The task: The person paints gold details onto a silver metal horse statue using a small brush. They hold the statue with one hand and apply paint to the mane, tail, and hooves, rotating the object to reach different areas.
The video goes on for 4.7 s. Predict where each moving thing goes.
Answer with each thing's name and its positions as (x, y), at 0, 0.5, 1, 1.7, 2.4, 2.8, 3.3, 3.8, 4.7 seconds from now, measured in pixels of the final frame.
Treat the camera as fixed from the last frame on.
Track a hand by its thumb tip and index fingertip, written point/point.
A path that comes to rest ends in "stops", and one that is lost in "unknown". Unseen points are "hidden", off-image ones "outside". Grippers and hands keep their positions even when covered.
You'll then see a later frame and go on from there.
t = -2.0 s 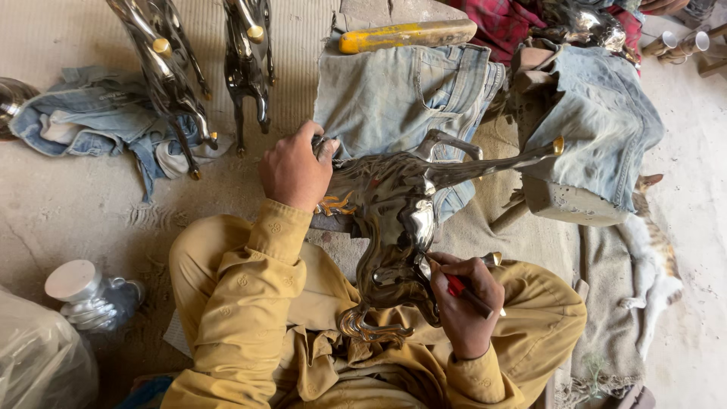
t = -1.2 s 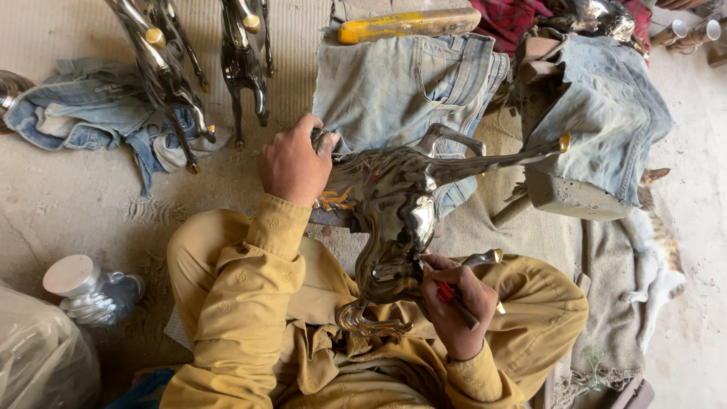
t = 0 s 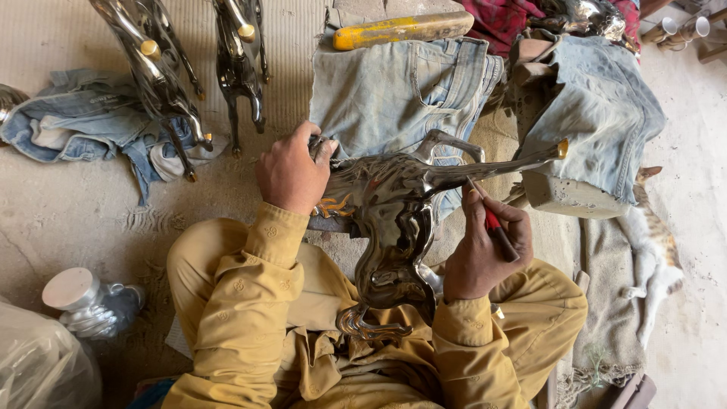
small red-handled brush: (493, 223) (503, 221) (498, 218) (469, 227) (471, 228) (465, 229) stops
right hand: (478, 196)/(482, 202) (489, 191)/(492, 198) (484, 190)/(486, 200) (449, 199)/(457, 209) (455, 204)/(464, 211) (443, 208)/(452, 213) (438, 214)/(446, 220) (437, 218)/(443, 222) (439, 230)/(445, 231)

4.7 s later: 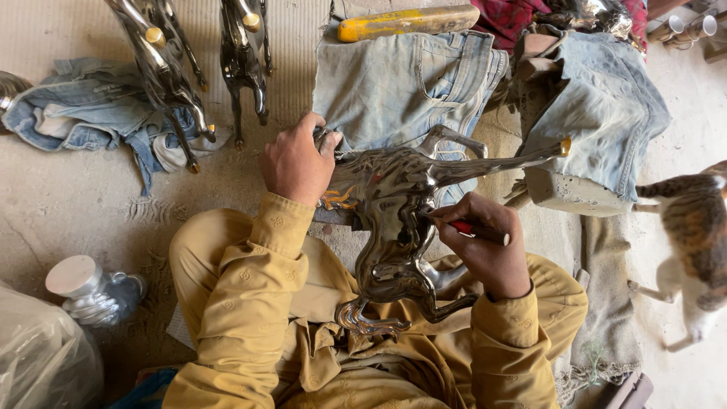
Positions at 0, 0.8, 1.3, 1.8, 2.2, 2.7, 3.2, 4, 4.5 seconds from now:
silver metal horse statue with gold mane: (396, 211) (396, 211) (396, 210) (390, 207) (402, 202) (417, 152) (423, 152) stops
small red-handled brush: (466, 228) (464, 255) (458, 274) (485, 292) (498, 285) (502, 242) (478, 227) (467, 223) (479, 190)
left hand: (338, 134)/(320, 124) (339, 134)/(320, 124) (336, 134)/(319, 125) (336, 132)/(315, 114) (354, 106)/(338, 77) (422, 77)/(405, 55) (420, 71)/(411, 60) (422, 70)/(410, 67) (418, 67)/(404, 77)
right hand: (441, 224)/(446, 226) (440, 246)/(443, 247) (438, 261)/(440, 264) (469, 276)/(472, 283) (483, 274)/(491, 277) (485, 225)/(494, 231) (454, 209)/(463, 210) (447, 204)/(456, 212) (453, 199)/(461, 197)

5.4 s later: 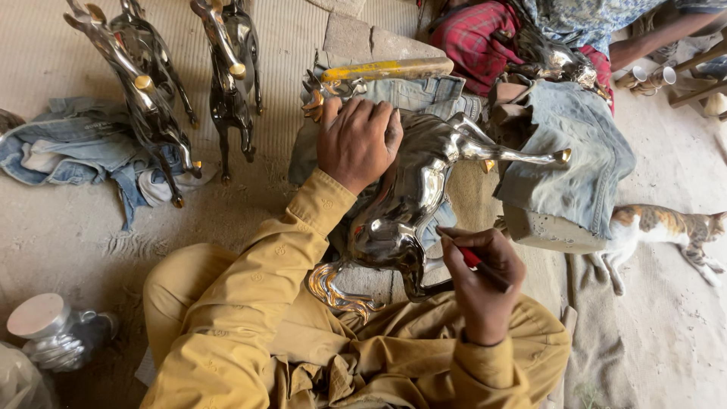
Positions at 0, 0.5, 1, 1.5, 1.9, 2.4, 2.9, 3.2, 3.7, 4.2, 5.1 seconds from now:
small red-handled brush: (471, 259) (459, 250) (454, 252) (446, 257) (455, 239) (456, 241) (463, 269) (467, 283) (466, 287) (464, 295) (454, 273)
right hand: (449, 242)/(455, 246) (441, 227)/(449, 235) (433, 232)/(442, 242) (427, 241)/(434, 249) (428, 238)/(434, 238) (438, 254)/(439, 249) (445, 272)/(443, 267) (442, 273)/(447, 273) (444, 279)/(446, 277) (444, 299)/(447, 294) (455, 298)/(459, 286)

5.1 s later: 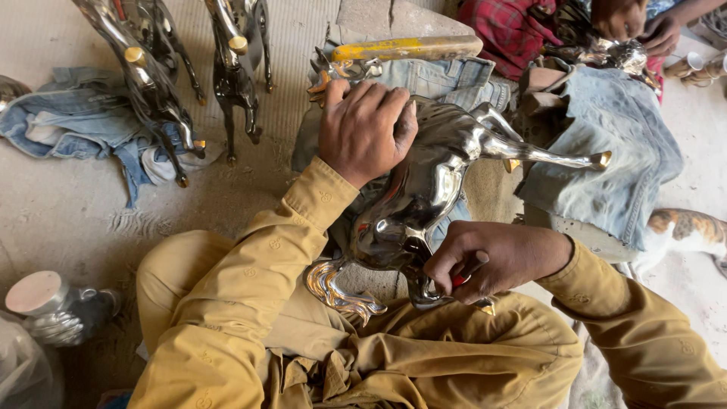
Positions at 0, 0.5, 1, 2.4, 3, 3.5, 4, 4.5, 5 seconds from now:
small red-handled brush: (460, 277) (498, 279) (520, 305) (471, 304) (469, 294) (456, 285) (473, 284) (502, 307) (465, 311)
right hand: (459, 304)/(464, 292) (486, 303)/(493, 293) (497, 305)/(494, 299) (445, 292)/(449, 291) (453, 309)/(451, 299) (449, 312)/(450, 303) (466, 310)/(470, 296) (484, 313)/(482, 317) (445, 299)/(455, 304)

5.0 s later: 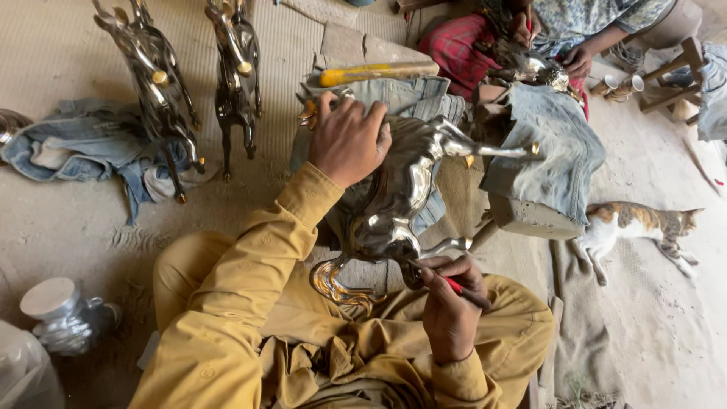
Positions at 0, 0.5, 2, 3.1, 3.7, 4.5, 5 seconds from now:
silver metal horse statue with gold mane: (398, 190) (373, 196) (346, 214) (347, 199) stops
small red-handled brush: (453, 285) (479, 166) (484, 193) (469, 208) (458, 218) (451, 216) (457, 210)
left hand: (386, 123)/(379, 107) (328, 211)/(305, 205) (317, 135)/(320, 102) (318, 120)/(325, 93) (325, 117)/(333, 85) (322, 114)/(330, 87) (321, 119)/(322, 92)
right hand: (434, 277)/(444, 281) (452, 162)/(463, 164) (460, 191)/(467, 191) (455, 195)/(460, 202) (447, 196)/(451, 207) (432, 201)/(437, 208) (429, 214)/(440, 212)

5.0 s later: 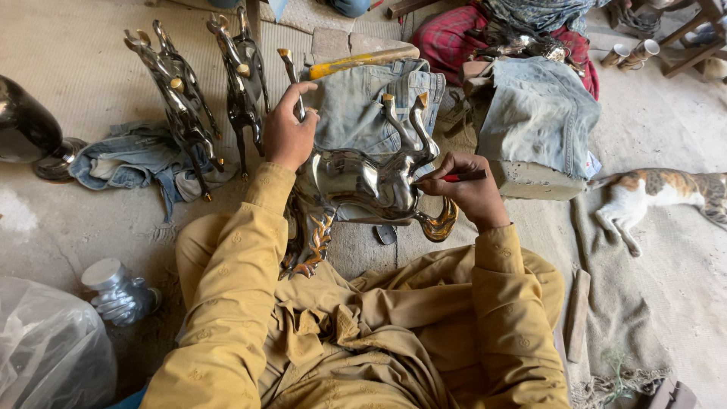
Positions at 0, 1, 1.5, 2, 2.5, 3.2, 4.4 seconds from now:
silver metal horse statue with gold mane: (351, 181) (344, 192) stops
small red-handled brush: (452, 178) (448, 242) (447, 250) (462, 189) (472, 184) (449, 207) (446, 190)
left hand: (317, 109)/(314, 84) (313, 123)/(311, 98) (311, 122)/(311, 97) (311, 125)/(310, 102) (312, 126)/(311, 104) (309, 125)/(309, 101) (307, 122)/(308, 112)
right hand: (426, 186)/(436, 182) (430, 235)/(437, 237) (430, 239)/(438, 242) (442, 178)/(450, 182) (449, 176)/(453, 178) (433, 184)/(438, 193) (421, 196)/(430, 194)

